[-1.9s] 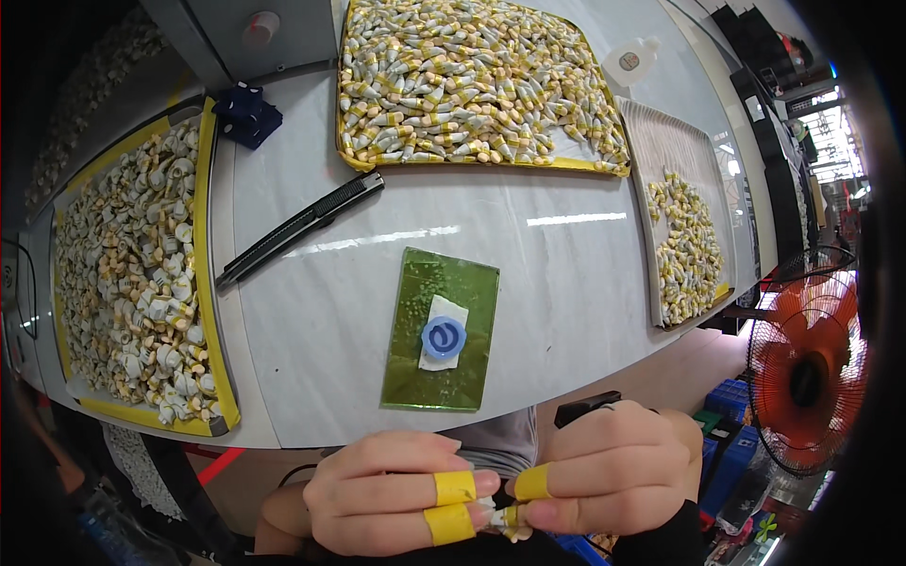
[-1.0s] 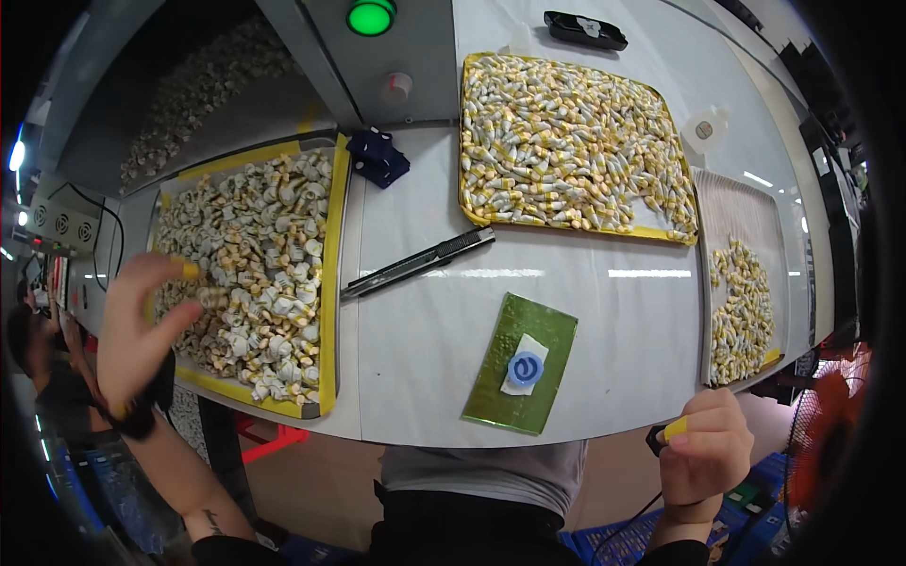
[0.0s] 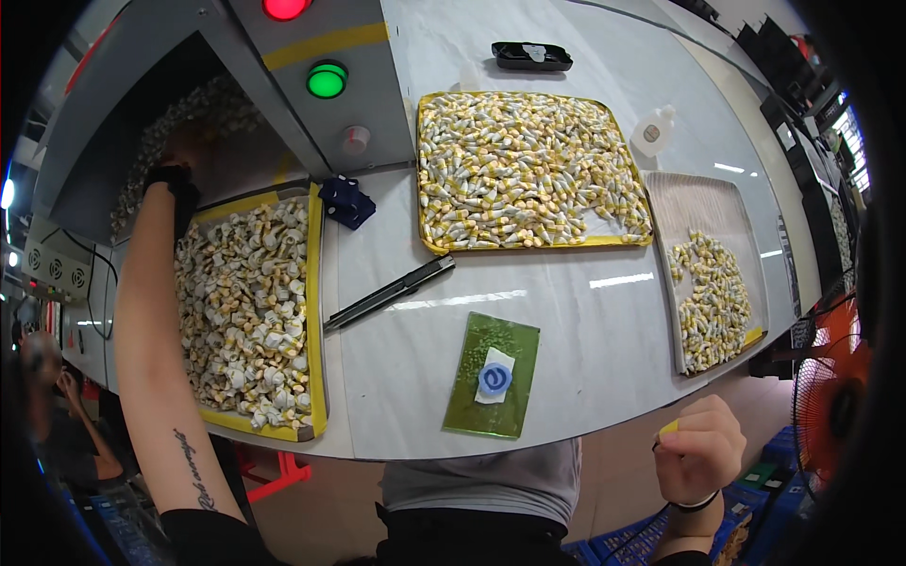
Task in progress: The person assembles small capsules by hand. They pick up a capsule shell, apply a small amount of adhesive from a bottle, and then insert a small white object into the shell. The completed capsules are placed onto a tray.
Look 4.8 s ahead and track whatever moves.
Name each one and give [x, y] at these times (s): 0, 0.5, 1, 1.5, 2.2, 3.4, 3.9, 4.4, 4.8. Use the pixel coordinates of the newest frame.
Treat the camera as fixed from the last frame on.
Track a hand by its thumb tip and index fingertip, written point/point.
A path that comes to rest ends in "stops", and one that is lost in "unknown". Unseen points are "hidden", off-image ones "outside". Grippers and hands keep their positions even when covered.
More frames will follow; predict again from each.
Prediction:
white and yellow shell body with sockets: hidden [180, 212] [363, 556] [399, 545] [423, 490] [487, 488] [499, 492] [507, 490] [519, 489]
small white and yellow tapered insert: hidden hidden hidden [600, 216] [508, 386] hidden hidden hidden [533, 493]
left hand: [214, 142]/[210, 133] [177, 199]/[203, 200] outside/[382, 560] [382, 565]/[416, 543] [389, 519]/[447, 479] [464, 466]/[513, 481] [478, 468]/[522, 486] [483, 477]/[518, 476] [520, 520]/[520, 469]
right hand: [661, 438]/[669, 441] [703, 376]/[710, 368] [604, 212]/[605, 209] [631, 230]/[612, 220] [554, 397]/[531, 375] [522, 465]/[500, 463] [527, 467]/[513, 468] [538, 475]/[516, 466] [563, 497]/[544, 484]

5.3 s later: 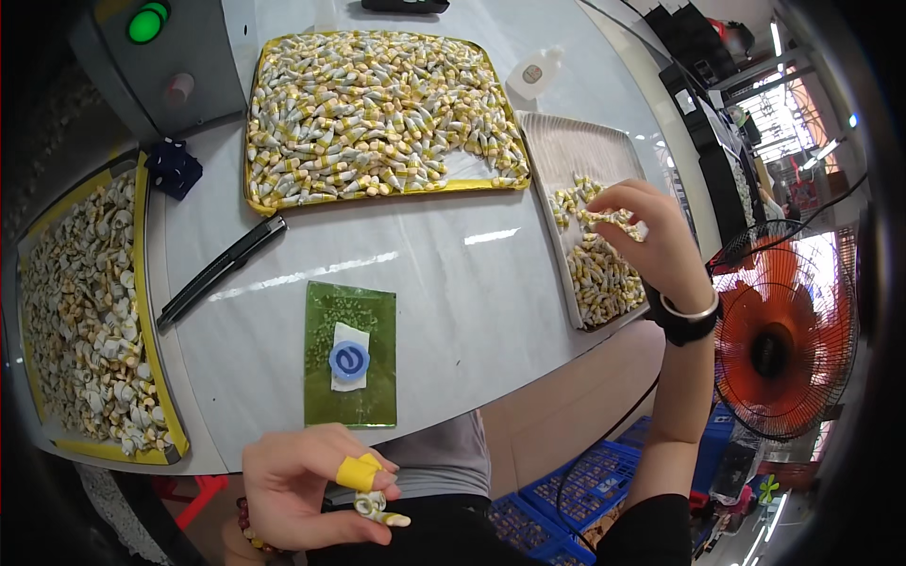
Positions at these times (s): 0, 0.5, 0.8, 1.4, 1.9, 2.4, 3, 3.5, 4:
white and yellow shell body with sockets: [369, 504] [344, 515] [343, 527] [302, 517] [338, 506] [372, 510] [378, 519] [356, 489] [373, 502]
small white and yellow tapered insert: [394, 519] [369, 532] [370, 545] [326, 535] [366, 518] [400, 523] [409, 530] [358, 516] [379, 513]
small white and yellow tapered insert: hidden [597, 200] [574, 233] [488, 343] [368, 466] [373, 498] [387, 507] [379, 506] [395, 529]
left hand: [397, 534]/[374, 479] [368, 546]/[349, 487] [362, 557]/[350, 503] [323, 555]/[304, 492] [377, 542]/[324, 488] [399, 519]/[361, 498] [404, 534]/[375, 498] [381, 504]/[358, 459] [384, 535]/[383, 500]
right hand: [607, 224]/[604, 207] [604, 207]/[609, 199] [495, 357]/[449, 336] [405, 387]/[406, 373] [402, 459]/[380, 448] [386, 497]/[395, 492] [394, 497]/[407, 495] [408, 495]/[399, 488] [403, 521]/[391, 508]

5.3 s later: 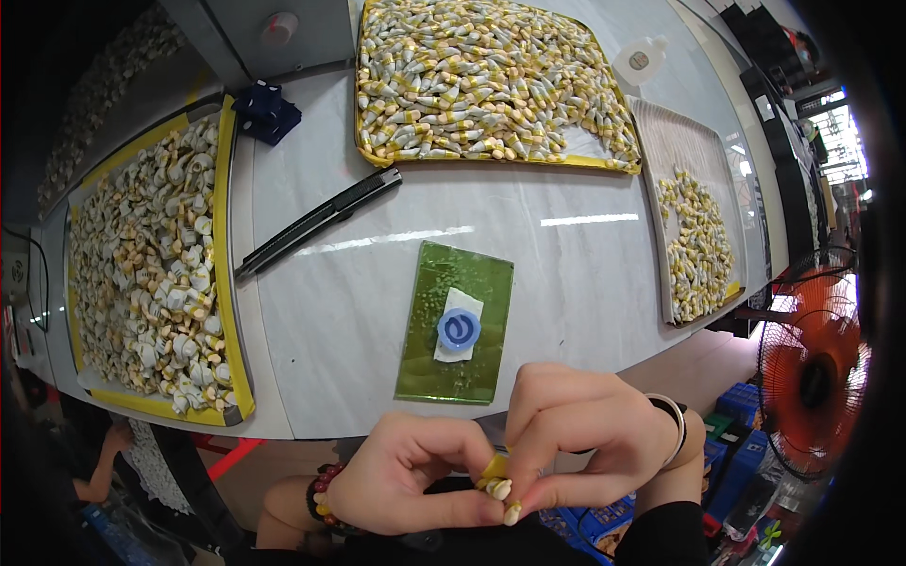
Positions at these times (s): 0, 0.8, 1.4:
right hand: [517, 509]/[515, 493] [520, 509]/[517, 491] [530, 493]/[512, 488]

